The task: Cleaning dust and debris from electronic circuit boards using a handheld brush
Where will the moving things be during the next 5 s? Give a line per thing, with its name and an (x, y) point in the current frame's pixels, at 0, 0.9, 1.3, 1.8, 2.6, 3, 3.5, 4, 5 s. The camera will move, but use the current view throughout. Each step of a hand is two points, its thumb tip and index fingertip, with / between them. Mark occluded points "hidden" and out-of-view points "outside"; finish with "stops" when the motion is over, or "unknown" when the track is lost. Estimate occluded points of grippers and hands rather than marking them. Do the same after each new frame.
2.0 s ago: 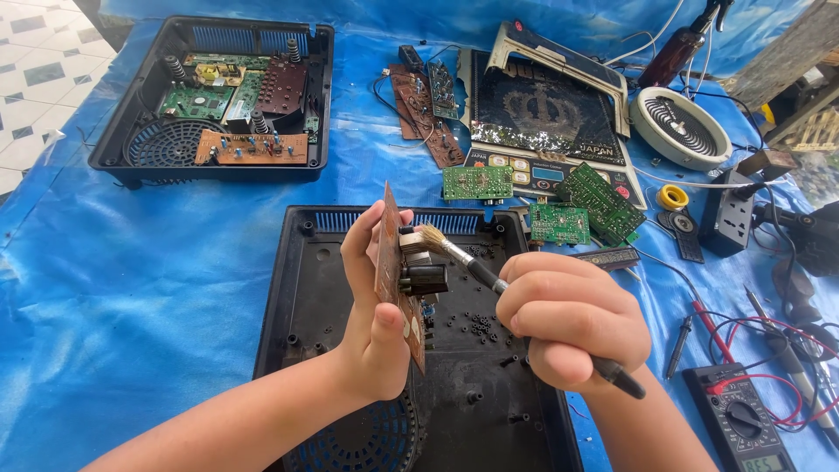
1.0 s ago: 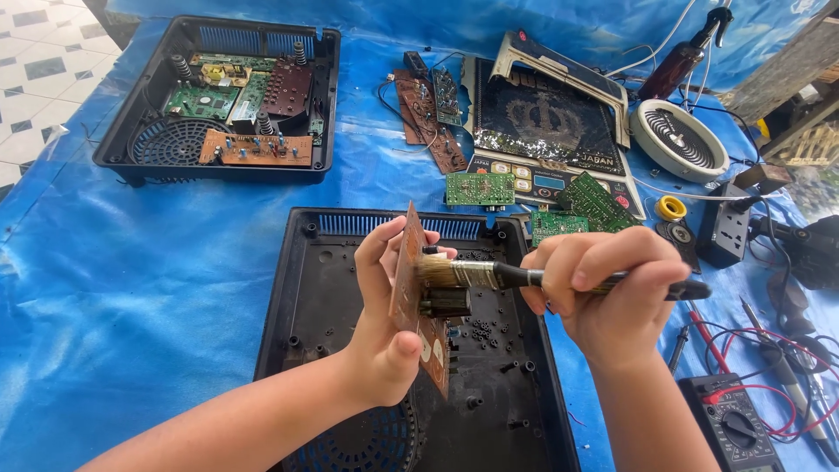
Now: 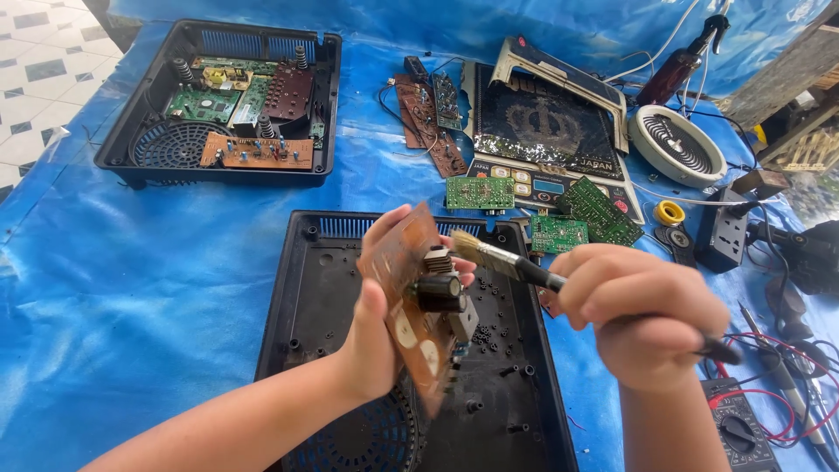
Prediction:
brown circuit board with large capacitors: (418, 303) (413, 295) (407, 288) (417, 296) (439, 346) (435, 343) (437, 348) (429, 336) (426, 309)
paintbrush with black and grey handle: (583, 294) (527, 298) (528, 300) (514, 301) (534, 318) (517, 310) (528, 315) (523, 314) (582, 332)
left hand: (374, 282)/(409, 213) (361, 236)/(425, 207) (371, 264)/(407, 208) (398, 379)/(415, 248) (439, 467)/(445, 285) (436, 456)/(431, 278) (435, 458)/(434, 286) (429, 441)/(425, 272) (368, 240)/(462, 223)
right hand: (675, 328)/(592, 315) (550, 277)/(525, 305) (467, 307)/(500, 277) (455, 353)/(439, 259) (481, 379)/(447, 286) (483, 380)/(446, 278) (483, 371)/(442, 288) (480, 361)/(440, 282) (658, 349)/(596, 385)

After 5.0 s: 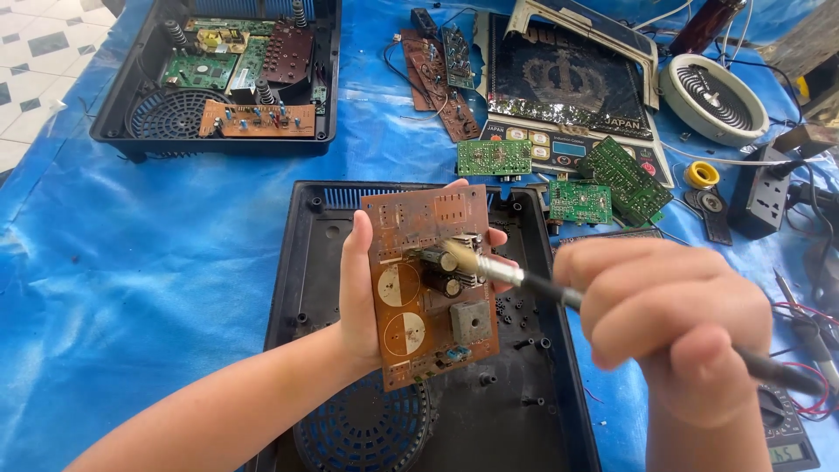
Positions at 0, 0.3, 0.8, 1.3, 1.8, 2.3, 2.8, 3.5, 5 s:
brown circuit board with large capacitors: (430, 283) (425, 277) (421, 275) (434, 285) (427, 279) (425, 275) (422, 270) (426, 266) (412, 265)
paintbrush with black and grey handle: (603, 311) (565, 308) (552, 312) (572, 281) (570, 270) (577, 246) (538, 224) (579, 226) (507, 351)
left hand: (364, 210)/(469, 188) (349, 198)/(459, 179) (349, 199)/(454, 176) (373, 212)/(472, 192) (365, 210)/(458, 186) (359, 206)/(450, 181) (349, 198)/(449, 177) (358, 196)/(470, 193) (343, 199)/(423, 181)
right hand: (701, 336)/(617, 369) (606, 360)/(546, 348) (548, 302)/(521, 306) (611, 277)/(562, 289) (553, 245)/(531, 276) (556, 223)/(549, 235) (556, 189)/(533, 196) (569, 202)/(557, 216) (479, 362)/(444, 363)

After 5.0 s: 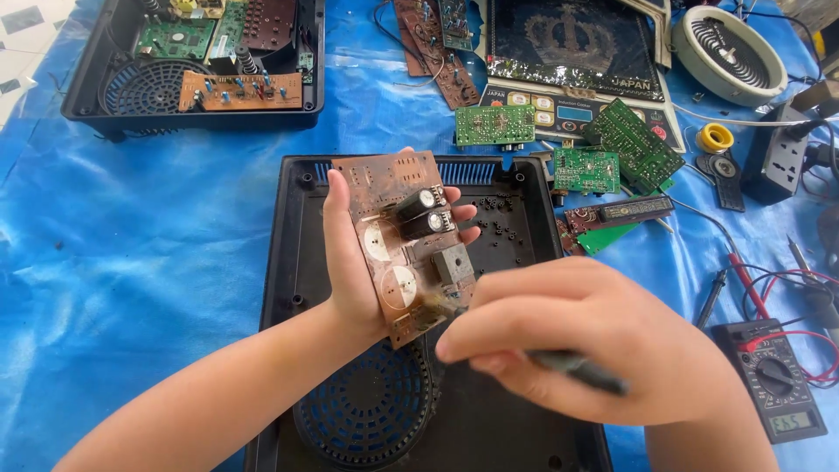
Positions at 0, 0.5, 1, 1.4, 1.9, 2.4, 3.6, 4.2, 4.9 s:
brown circuit board with large capacitors: (409, 245) (404, 246) (430, 263) (442, 269) (436, 260) (443, 258) (443, 263) (423, 240) (412, 242)
paintbrush with black and grey handle: (514, 341) (503, 330) (597, 273) (634, 263) (633, 220) (664, 205) (621, 187) (527, 349) (534, 368)
left hand: (331, 175)/(419, 154) (337, 181)/(441, 186) (382, 214)/(464, 164) (396, 229)/(481, 177) (375, 225)/(484, 209) (399, 238)/(487, 179) (389, 231)/(490, 194) (357, 169)/(463, 182) (338, 169)/(453, 192)
right hand: (483, 354)/(444, 355) (466, 339)/(437, 333) (697, 300)/(625, 265) (763, 270)/(675, 240) (677, 181)/(611, 195) (742, 163)/(671, 172) (646, 185)/(593, 184) (506, 396)/(456, 384) (514, 415)/(467, 411)

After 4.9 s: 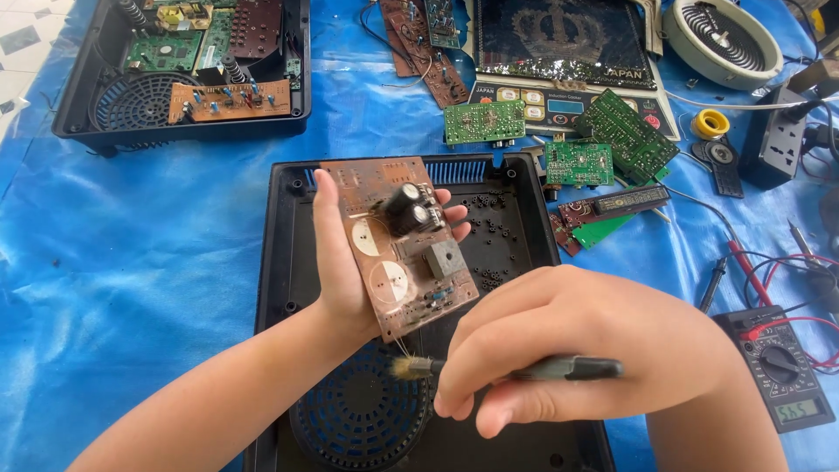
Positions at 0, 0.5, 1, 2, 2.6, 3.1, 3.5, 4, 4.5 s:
brown circuit board with large capacitors: (399, 244) (386, 230) (382, 222) (389, 236) (396, 240) (393, 242) (378, 239) (353, 237) (444, 273)
paintbrush with black and grey handle: (509, 368) (527, 335) (604, 289) (439, 395) (454, 352) (440, 392) (442, 404) (402, 470) outside
left hand: (319, 175)/(439, 191) (286, 186)/(403, 177) (285, 186)/(382, 159) (252, 186)/(379, 149) (252, 188)/(378, 156) (238, 187)/(348, 128) (188, 203)/(303, 98) (140, 222)/(253, 100) (313, 238)/(396, 143)
right hand: (487, 418)/(444, 414) (501, 374)/(471, 382) (540, 346)/(508, 341) (410, 383)/(438, 401) (415, 336)/(452, 357) (388, 421)/(446, 416) (377, 455)/(444, 454) outside outside

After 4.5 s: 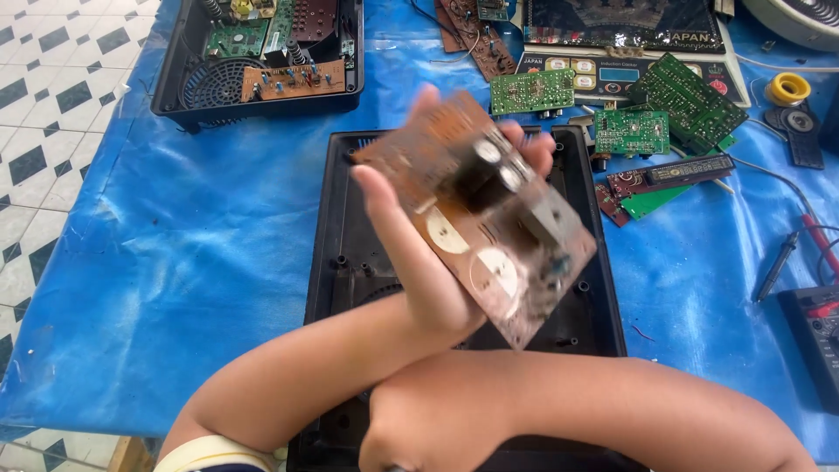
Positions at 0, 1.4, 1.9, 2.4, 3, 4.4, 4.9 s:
brown circuit board with large capacitors: (475, 214) (374, 162) (464, 216) (451, 203) (448, 200) (476, 224) (471, 224)
paintbrush with black and grey handle: (397, 467) (471, 300) (555, 285) (503, 276) (544, 250) (619, 168) (659, 139)
left hand: (360, 177)/(433, 96) (229, 91)/(329, 52) (406, 124)/(520, 106) (378, 125)/(456, 103) (371, 132)/(444, 99) (420, 150)/(506, 116) (424, 165)/(527, 162)
right hand: outside/(411, 464) (458, 332)/(454, 323) (540, 308)/(538, 299) (496, 309)/(500, 301) (506, 218)/(514, 284) (661, 113)/(584, 174) (705, 96)/(618, 152)

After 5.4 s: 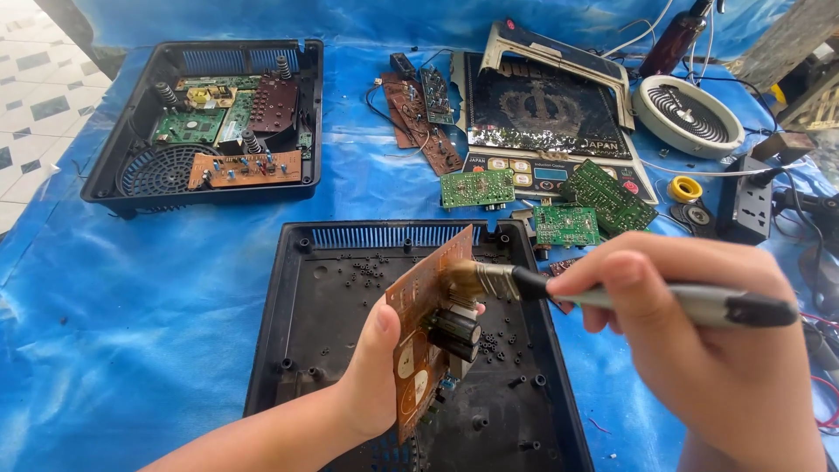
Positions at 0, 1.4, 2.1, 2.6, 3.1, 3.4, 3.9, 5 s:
brown circuit board with large capacitors: (430, 330) (412, 320) (406, 308) (403, 302) (413, 310) (421, 319) stops
paintbrush with black and grey handle: (603, 294) (487, 372) (502, 384) (570, 337) (609, 340) (598, 310) (612, 320) (565, 330)
left hand: (385, 303)/(471, 264) (342, 247)/(454, 258) (327, 242)/(431, 242) (315, 235)/(438, 223) (325, 239)/(463, 238) (336, 244)/(476, 260) (333, 242)/(473, 255) (339, 249)/(469, 245)
right hand: (618, 256)/(556, 303) (451, 408)/(448, 392) (459, 376)/(473, 402) (543, 315)/(525, 350) (586, 285)/(544, 329) (583, 274)/(545, 318) (576, 275)/(541, 330) (539, 285)/(522, 330)

